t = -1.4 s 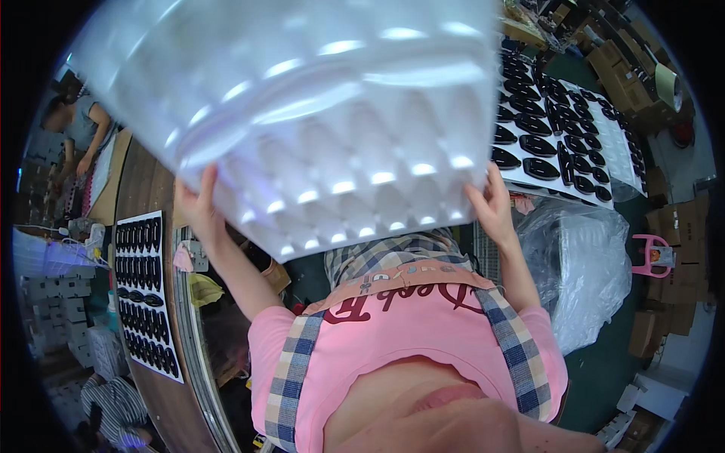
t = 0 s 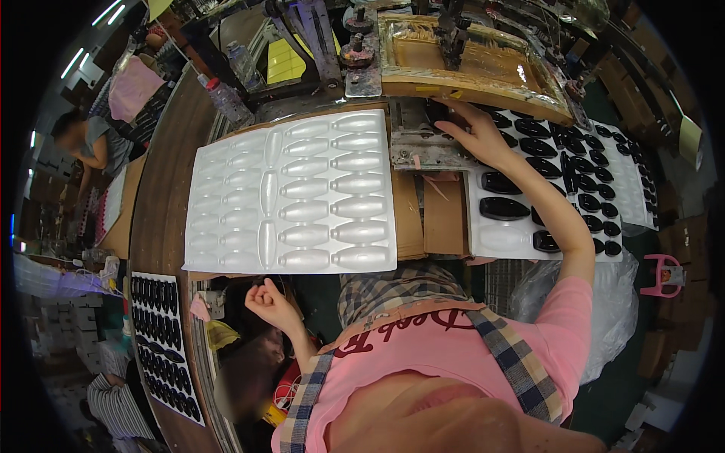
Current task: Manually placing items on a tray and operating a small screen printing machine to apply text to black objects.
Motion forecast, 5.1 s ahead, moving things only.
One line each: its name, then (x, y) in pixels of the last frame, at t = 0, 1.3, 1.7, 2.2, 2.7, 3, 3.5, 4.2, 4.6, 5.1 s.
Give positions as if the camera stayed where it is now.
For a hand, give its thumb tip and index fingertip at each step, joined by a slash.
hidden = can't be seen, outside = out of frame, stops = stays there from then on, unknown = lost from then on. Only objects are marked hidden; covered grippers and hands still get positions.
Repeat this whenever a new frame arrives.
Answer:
glossy black bottle: (439, 112) hidden (437, 123) (390, 126) (355, 130) (353, 131) hidden hidden (346, 122) (346, 122)
glossy black bottle: (504, 208) (547, 173) (527, 143) (441, 122) hidden hidden hidden (344, 126) (352, 147) (347, 140)
glossy black bottle: (501, 182) (501, 182) (501, 182) (501, 182) (501, 182) (491, 183) (521, 148) (427, 119) hidden hidden
glossy black bottle: hidden (496, 160) (496, 160) (496, 160) (496, 160) (496, 160) (496, 160) (488, 163) (483, 165) (518, 143)
left hand: (269, 283)/(258, 287) (363, 159)/(350, 127) (402, 80)/(395, 68) (326, 70)/(330, 71) (332, 128)/(329, 133) (332, 130)/(328, 133) (379, 96)/(372, 81) (315, 118)/(309, 115) (328, 141)/(320, 143) (349, 102)/(345, 91)
right hand: (443, 128)/(439, 99) (542, 188)/(553, 155) (524, 160)/(528, 136) (435, 135)/(442, 116) (497, 154)/(501, 130) (498, 195)/(502, 172) (520, 168)/(525, 132) (438, 133)/(442, 115) (491, 175)/(495, 149) (512, 158)/(518, 126)

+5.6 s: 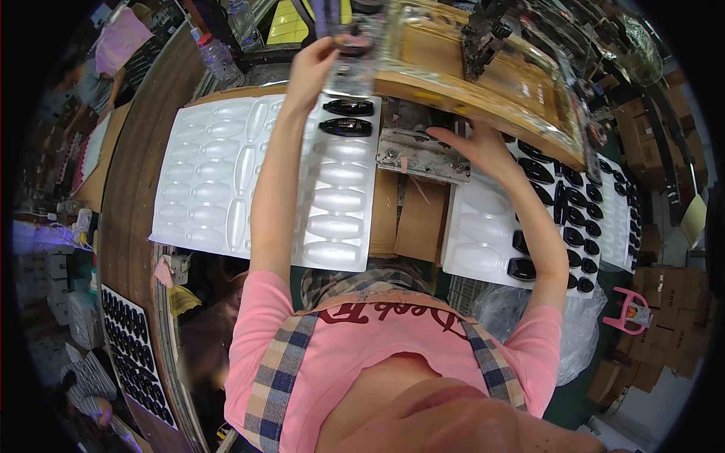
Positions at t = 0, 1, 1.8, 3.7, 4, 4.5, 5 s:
glossy black bottle: hidden (347, 144) (333, 129) stops
glossy black bottle: (443, 120) hidden hidden (335, 154) stops
glossy black bottle: (503, 155) (502, 155) hidden (445, 116) stops
glossy black bottle: hidden hidden hidden hidden hidden (493, 122) (529, 148)
left hand: (344, 42)/(349, 40) (326, 117)/(318, 122) (364, 39)/(367, 33) (319, 176)/(290, 155) (333, 160)/(321, 143) (385, 111)/(385, 101) (413, 52)/(415, 44)
right hand: (435, 132)/(450, 107) (501, 169)/(510, 146) (448, 134)/(461, 109) (494, 197)/(507, 194) (498, 166)/(511, 170) (488, 132)/(501, 104) (521, 166)/(534, 146)

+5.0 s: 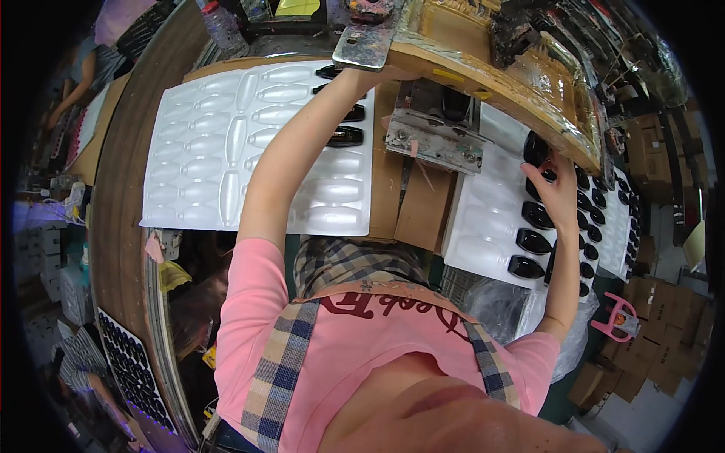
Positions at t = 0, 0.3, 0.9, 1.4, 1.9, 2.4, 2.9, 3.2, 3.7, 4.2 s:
glossy black bottle: (455, 104) (401, 124) (330, 157) stops
glossy black bottle: (536, 149) (509, 122) (454, 104) (454, 104) (454, 104) (454, 104) (369, 84) (312, 78) (272, 157) (317, 188)
glossy black bottle: hidden hidden hidden hidden hidden hidden (509, 128) (452, 101) stops
left hand: (429, 39)/(431, 31) (398, 10)/(403, 8) (298, 151)/(298, 150) (303, 148)/(296, 162) (297, 149)/(288, 161) (398, 79)/(401, 69) (427, 41)/(430, 36) (285, 61)/(292, 58) (236, 145)/(242, 141) (283, 173)/(284, 173)
right hand: (525, 166)/(540, 147) (497, 137)/(509, 122) (486, 127)/(492, 112) (527, 127)/(527, 118) (512, 109)/(516, 92) (522, 126)/(530, 111) (502, 136)/(514, 124) (447, 114)/(460, 86) (445, 121)/(471, 83) (513, 180)/(536, 147)

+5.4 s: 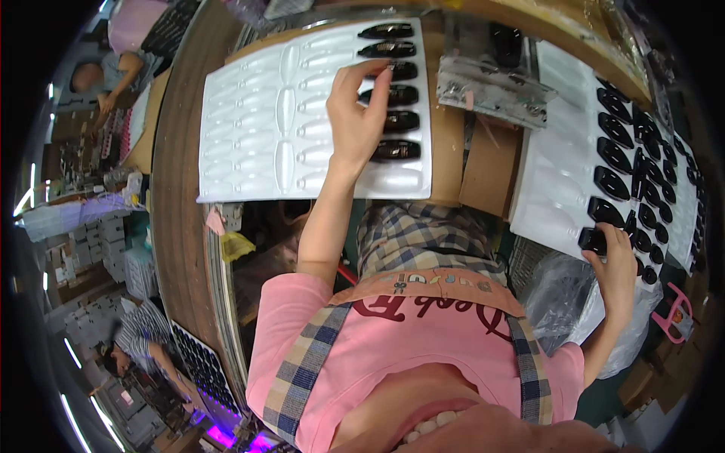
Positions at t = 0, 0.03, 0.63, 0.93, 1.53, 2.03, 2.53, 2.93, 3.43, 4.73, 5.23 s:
glossy black bottle: (506, 43) (506, 43) (506, 43) (440, 68) (338, 126) (387, 178) stops
glossy black bottle: (594, 240) (594, 240) (607, 116) (517, 53) (513, 44) (513, 44) (513, 44) (513, 44) (513, 44) (321, 41) (319, 33)
glossy black bottle: (605, 212) (605, 212) (605, 212) (605, 212) (605, 212) (603, 209) (616, 206) (635, 157) (591, 88) hidden (512, 67)
glossy black bottle: (609, 182) (609, 182) (609, 182) (609, 182) (609, 182) (609, 182) (609, 182) (609, 182) (609, 182) (610, 183) (637, 154)
left hand: (381, 81)/(378, 71) (395, 63)/(392, 51) outside outside (299, 124)/(294, 117) (352, 174)/(340, 167) (358, 179)/(349, 169) (382, 65)/(382, 50) outside (301, 48)/(297, 42) (429, 16)/(427, 8)
right hand: (594, 254)/(607, 226) (594, 254)/(606, 227) (597, 139)/(612, 101) (514, 67)/(522, 40) (570, 106)/(596, 72) (599, 213)/(609, 198) (616, 218)/(627, 197) (626, 167)/(647, 144) (580, 103)/(590, 76) (606, 203)/(623, 174) (622, 164)/(646, 136)

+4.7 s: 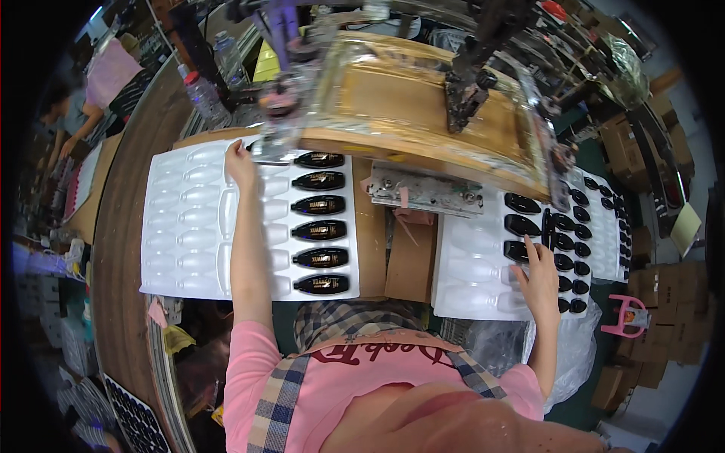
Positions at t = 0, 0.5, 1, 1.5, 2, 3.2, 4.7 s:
glossy black bottle: hidden (427, 171) (339, 161) (264, 159) (270, 161) (264, 166) (264, 166)
glossy black bottle: (519, 251) (539, 225) (468, 176) (260, 189) stops
glossy black bottle: (522, 225) (522, 225) (522, 225) (522, 225) (516, 228) (452, 172) (425, 167)
glossy black bottle: (522, 203) (522, 203) (522, 203) (522, 203) (522, 203) (522, 203) (537, 209)
left hand: (243, 149)/(240, 142) (360, 130)/(358, 121) (362, 86)/(363, 81) (239, 148)/(241, 152) (246, 159)/(244, 162) (354, 88)/(359, 81) (264, 145)/(255, 145)
right hand: (519, 268)/(531, 239) (527, 235)/(548, 205) (459, 188)/(471, 160) (445, 193)/(459, 158) (515, 238)/(530, 211) (450, 180)/(461, 153) (529, 220)/(544, 199)

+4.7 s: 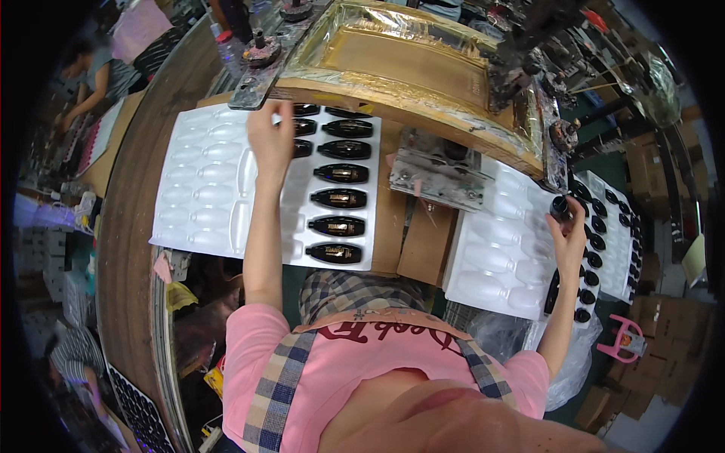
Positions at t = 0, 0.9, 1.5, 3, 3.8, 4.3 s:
glossy black bottle: (455, 149) (312, 130) (288, 170) (277, 171) stops
glossy black bottle: (561, 208) (459, 146) hidden (276, 193) (267, 194) (267, 194)
glossy black bottle: hidden (544, 183) (540, 178) hidden (452, 143) (375, 173)
glossy black bottle: hidden hidden hidden hidden (539, 185) (463, 146)
left hand: (296, 106)/(286, 105) (281, 110)/(283, 112) (262, 155)/(254, 172) (249, 180)/(249, 188) (387, 112)/(382, 111) (362, 64)/(370, 63)
right hand: (551, 219)/(568, 201) (450, 161)/(464, 134) (543, 187)/(553, 172) (537, 165)/(542, 152) (527, 199)/(538, 184) (457, 156)/(470, 128)

